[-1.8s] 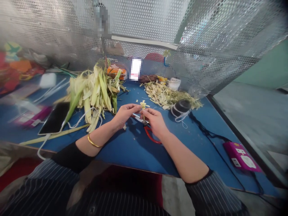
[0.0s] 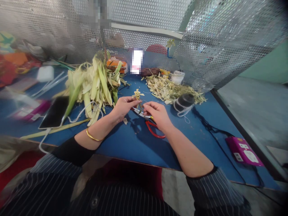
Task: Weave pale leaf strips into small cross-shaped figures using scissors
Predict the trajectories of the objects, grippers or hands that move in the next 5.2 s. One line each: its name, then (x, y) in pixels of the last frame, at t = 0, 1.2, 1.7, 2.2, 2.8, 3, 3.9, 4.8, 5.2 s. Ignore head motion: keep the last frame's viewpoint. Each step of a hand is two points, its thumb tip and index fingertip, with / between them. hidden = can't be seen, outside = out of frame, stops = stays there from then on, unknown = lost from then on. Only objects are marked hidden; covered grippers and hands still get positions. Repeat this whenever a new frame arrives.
small woven pale leaf figure: (138, 95) (141, 100) (142, 101) (140, 100) (140, 99) (138, 97) (139, 99) (146, 109) (144, 111)
left hand: (142, 102)/(140, 105) (144, 105)/(140, 111) (145, 107)/(139, 112) (143, 106)/(140, 110) (141, 104)/(138, 109) (140, 103)/(137, 107) (142, 104)/(141, 108) (148, 112)/(146, 116) (146, 119)/(144, 120)
right hand: (144, 106)/(143, 108) (144, 107)/(144, 108) (146, 107)/(144, 110) (145, 108)/(144, 111) (140, 111)/(142, 115) (139, 111)/(141, 115) (142, 110)/(142, 113) (145, 107)/(146, 104) (143, 111)/(144, 105)

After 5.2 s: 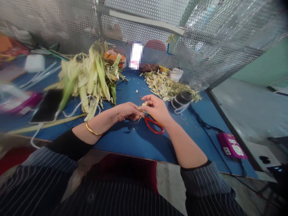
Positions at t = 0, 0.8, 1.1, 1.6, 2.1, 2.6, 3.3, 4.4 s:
small woven pale leaf figure: (144, 107) (142, 96) (141, 96) (139, 97) (141, 96) (140, 97) (139, 96) (142, 108)
left hand: (146, 115)/(143, 116) (143, 102)/(142, 105) (143, 102)/(139, 107) (143, 102)/(140, 105) (143, 104)/(140, 105) (144, 105)/(139, 106) (143, 102)/(138, 105) (147, 107)/(144, 112)
right hand: (142, 107)/(143, 100) (140, 105)/(142, 110) (143, 104)/(145, 109) (142, 106)/(145, 111) (139, 107)/(142, 111) (138, 109)/(142, 112) (143, 103)/(143, 108) (145, 102)/(146, 102)

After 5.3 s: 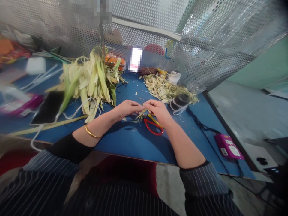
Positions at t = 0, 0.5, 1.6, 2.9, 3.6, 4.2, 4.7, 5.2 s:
long pale green husk leaf: hidden hidden hidden (99, 73) (103, 67) (134, 94) (137, 94) (132, 103)
left hand: (145, 106)/(142, 110) (137, 99)/(137, 97) (142, 110)/(140, 112) (97, 80)/(92, 77) (110, 75)/(110, 77) (137, 96)/(133, 97) (142, 102)/(138, 104) (137, 102)/(133, 103)
right hand: (144, 104)/(145, 108) (174, 87)/(164, 92) (143, 112)/(141, 107) (139, 114)/(141, 111) (140, 114)/(140, 111) (137, 113)/(137, 112) (152, 103)/(151, 103) (157, 99)/(158, 97)

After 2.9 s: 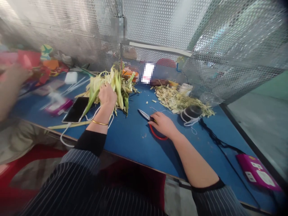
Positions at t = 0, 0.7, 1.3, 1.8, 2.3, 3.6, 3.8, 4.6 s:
red and yellow handled scissors: (153, 125) (153, 125) (153, 125) (153, 125) (153, 125) (164, 113) (163, 114) (163, 117)
long pale green husk leaf: (117, 84) (122, 80) (145, 103) (148, 103) (143, 110) (144, 96) (143, 95) (146, 100)
left hand: (115, 90)/(111, 87) (126, 86)/(126, 88) (149, 105)/(145, 106) (152, 110)/(148, 111) (147, 110)/(144, 111) (144, 97)/(141, 102) (143, 96)/(141, 101) (147, 101)/(144, 106)
right hand: (149, 122)/(151, 119) (150, 121)/(150, 119) (148, 120)/(148, 119) (162, 111)/(161, 112) (167, 109)/(169, 106) (159, 115)/(159, 112) (159, 116)/(159, 113) (156, 115)/(156, 115)

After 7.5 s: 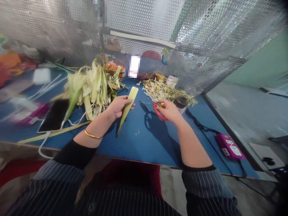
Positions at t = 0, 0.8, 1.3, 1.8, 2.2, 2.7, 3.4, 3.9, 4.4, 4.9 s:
red and yellow handled scissors: (158, 109) (154, 118) stops
long pale green husk leaf: (127, 107) (159, 100) (143, 96) (150, 103) (150, 104) (149, 103) (150, 102) (155, 102) (153, 103) (151, 104)
thin pale leaf strip: hidden hidden hidden hidden hidden hidden hidden (144, 93) (139, 91) (136, 104)
left hand: (134, 101)/(134, 100) (146, 105)/(144, 99) (142, 105)/(139, 106) (145, 109)/(144, 110) (148, 110)/(146, 110) (146, 110)/(142, 110) (143, 106)/(140, 109) (140, 103)/(138, 106) (135, 99)/(135, 105) (146, 112)/(140, 106)
right hand: (156, 108)/(157, 103) (162, 102)/(160, 102) (150, 108)/(150, 104) (147, 108)/(147, 109) (148, 108)/(149, 110) (148, 108)/(151, 110) (150, 107)/(152, 110) (154, 106)/(157, 108) (152, 107)/(153, 110) (149, 108)/(151, 110)

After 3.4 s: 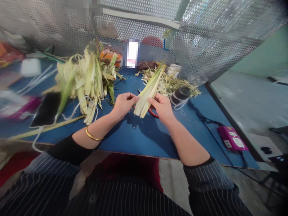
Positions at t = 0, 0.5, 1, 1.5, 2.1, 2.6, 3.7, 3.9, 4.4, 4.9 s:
long pale green husk leaf: (148, 93) (155, 93) (151, 94) (149, 95) (144, 95) (141, 90) (141, 89) (145, 89) (141, 90) (166, 81)
thin pale leaf strip: hidden (141, 83) (136, 80) (133, 96) (129, 114) stops
thin pale leaf strip: hidden hidden hidden hidden hidden hidden (130, 120) (123, 122) (121, 116) (119, 111)
left hand: (141, 98)/(137, 101) (137, 94)/(135, 98) (131, 90)/(132, 96) (144, 104)/(138, 98) (142, 101)/(143, 104) (140, 98)/(141, 99) (137, 99)/(139, 100) (141, 100)/(140, 101) (140, 97)/(139, 98) (124, 109)/(116, 107)
right hand: (148, 99)/(150, 102) (153, 97)/(156, 100) (151, 99)/(152, 101) (148, 100)/(150, 102) (148, 99)/(150, 96) (141, 105)/(146, 101) (139, 106)/(145, 102) (141, 107)/(145, 103) (143, 105)/(143, 103) (160, 94)/(159, 95)

